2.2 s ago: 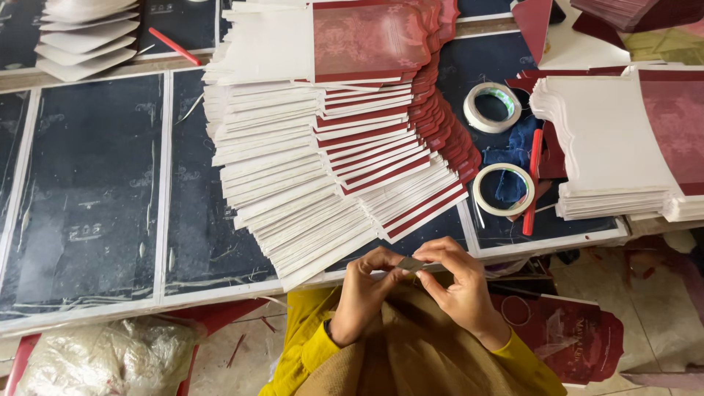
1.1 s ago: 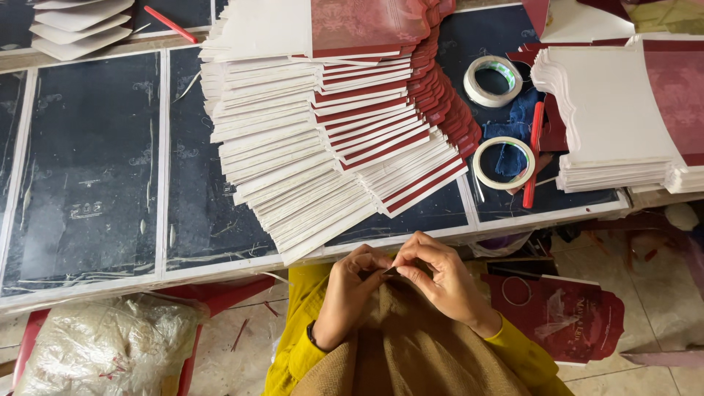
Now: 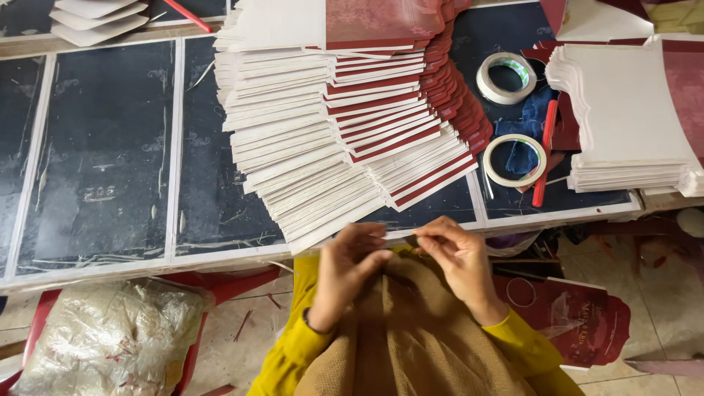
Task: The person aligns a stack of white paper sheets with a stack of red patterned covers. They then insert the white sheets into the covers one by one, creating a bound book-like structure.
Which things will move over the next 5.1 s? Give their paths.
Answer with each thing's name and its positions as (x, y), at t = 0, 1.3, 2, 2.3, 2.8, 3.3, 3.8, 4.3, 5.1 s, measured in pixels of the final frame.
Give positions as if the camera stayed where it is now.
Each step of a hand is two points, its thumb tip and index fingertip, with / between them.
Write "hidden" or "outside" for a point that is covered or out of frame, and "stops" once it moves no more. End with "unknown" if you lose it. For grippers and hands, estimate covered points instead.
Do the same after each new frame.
small gray blade: hidden hidden hidden hidden hidden (572, 212) hidden hidden (555, 196)
left hand: (396, 260)/(383, 234) (387, 246)/(390, 239) (386, 245)/(390, 240) (384, 246)/(389, 241) (385, 246)/(389, 240) (386, 246)/(390, 239) (388, 246)/(391, 238) (317, 257)/(251, 214) (277, 231)/(269, 216)
right hand: (422, 246)/(413, 243) (408, 285)/(403, 272) (404, 274)/(405, 254) (422, 253)/(424, 254) (487, 267)/(484, 263) (572, 211)/(581, 202) (553, 198)/(557, 201) (540, 199)/(539, 197) (457, 202)/(469, 189)

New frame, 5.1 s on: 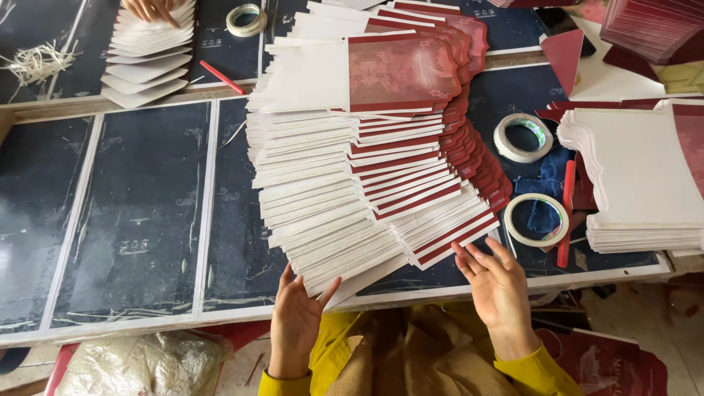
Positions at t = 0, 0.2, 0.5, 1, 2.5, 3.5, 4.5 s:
stack of red and white die-cut paper sheets: (368, 160) (365, 159) (366, 157) (361, 154) (356, 173) (347, 175) (356, 195)
left hand: (300, 286)/(292, 269) (296, 280)/(303, 258) (291, 291)/(285, 266) (265, 232)/(291, 221) (286, 246)/(266, 214) (368, 30)/(344, 0) (354, 91)/(336, 79)
right hand: (478, 258)/(490, 245) (483, 254)/(475, 242) (459, 220)/(457, 202) (445, 232)/(442, 230) (379, 145)/(376, 114) (469, 234)/(479, 190) (488, 165)/(503, 179)

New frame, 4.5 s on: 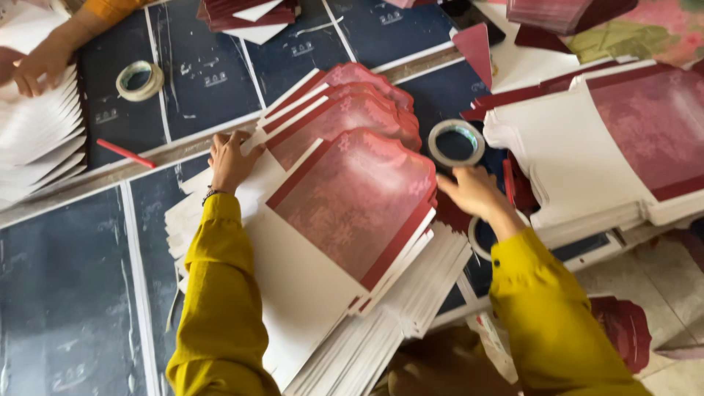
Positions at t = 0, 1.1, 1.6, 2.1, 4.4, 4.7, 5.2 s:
stack of red and white die-cut paper sheets: (313, 236) (313, 320) (317, 326) (290, 345) (307, 332) (299, 327) (294, 289)
left hand: (276, 143)/(254, 132) (286, 210)/(274, 209) (278, 272)/(261, 234) outside outside outside (163, 374)/(104, 321)
right hand: (432, 183)/(451, 188) (484, 268)/(479, 256) (412, 196)/(435, 183) (414, 235)/(436, 225) (406, 285)/(413, 262) (422, 297)/(421, 246) (463, 268)/(471, 215)

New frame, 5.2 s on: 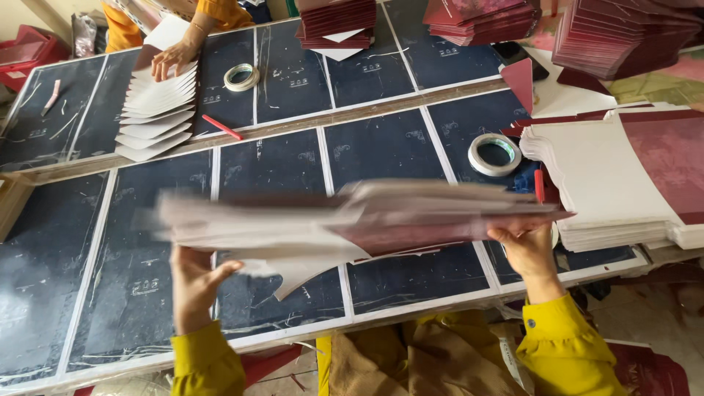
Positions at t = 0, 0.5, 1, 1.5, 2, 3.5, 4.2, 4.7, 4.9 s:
stack of red and white die-cut paper sheets: (352, 228) (349, 232) (342, 208) (347, 192) (345, 176) (363, 220) (363, 213) (363, 190) (364, 207)
left hand: (241, 272)/(207, 224) (248, 256)/(195, 199) (231, 217)/(174, 177) (232, 228)/(187, 170) (257, 204)/(222, 181) (278, 237)/(256, 197) (267, 252)/(244, 196) (297, 237)/(260, 202) (296, 234)/(274, 240)
right hand: (496, 239)/(508, 196) (478, 219)/(498, 182) (471, 208)/(485, 171) (474, 190)/(498, 154) (478, 181)/(494, 157) (488, 237)/(544, 158) (512, 216)/(535, 166) (482, 202)/(500, 178) (507, 208)/(531, 168)

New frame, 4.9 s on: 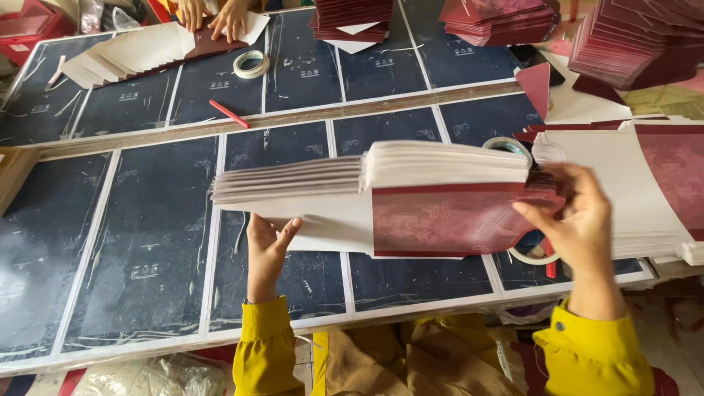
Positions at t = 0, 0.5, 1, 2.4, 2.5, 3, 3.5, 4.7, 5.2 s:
stack of red and white die-cut paper sheets: (372, 204) (370, 210) (370, 207) (373, 202) (375, 203) (374, 206) (376, 204) (377, 189) (375, 202)
left hand: (300, 227)/(278, 232) (203, 240)/(107, 208) (364, 163)/(302, 30) (284, 108)/outside (326, 128)/outside (307, 106)/(255, 7) (311, 113)/(300, 50) (302, 209)/(284, 193) (296, 240)/(286, 229)
right hand: (519, 213)/(547, 173) (484, 216)/(514, 183) (486, 214)/(510, 189) (492, 208)/(528, 204) (492, 211)/(529, 206) (494, 215)/(532, 207) (495, 215)/(533, 207) (499, 221)/(522, 200) (502, 243)/(524, 224)

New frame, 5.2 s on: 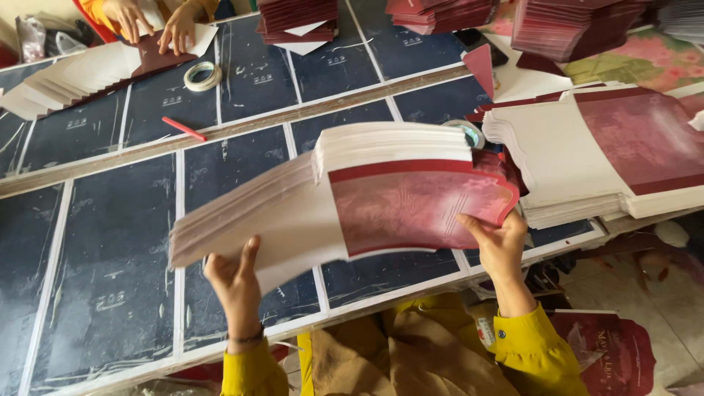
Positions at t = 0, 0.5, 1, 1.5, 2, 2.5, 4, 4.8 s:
stack of red and white die-cut paper sheets: (333, 200) (331, 242) (330, 241) (330, 236) (339, 228) (331, 231) stops
left hand: (258, 248)/(248, 239) (245, 284)/(219, 233) (239, 285)/(209, 222) (246, 276)/(218, 219) (152, 329)/(52, 294) (278, 261)/(249, 227) (271, 278)/(253, 232) (276, 272)/(249, 212)
right hand: (461, 225)/(479, 204) (469, 240)/(475, 234) (480, 229)/(505, 169) (460, 228)/(481, 158) (447, 220)/(487, 195) (451, 223)/(483, 191) (442, 216)/(491, 201) (445, 225)/(480, 198)

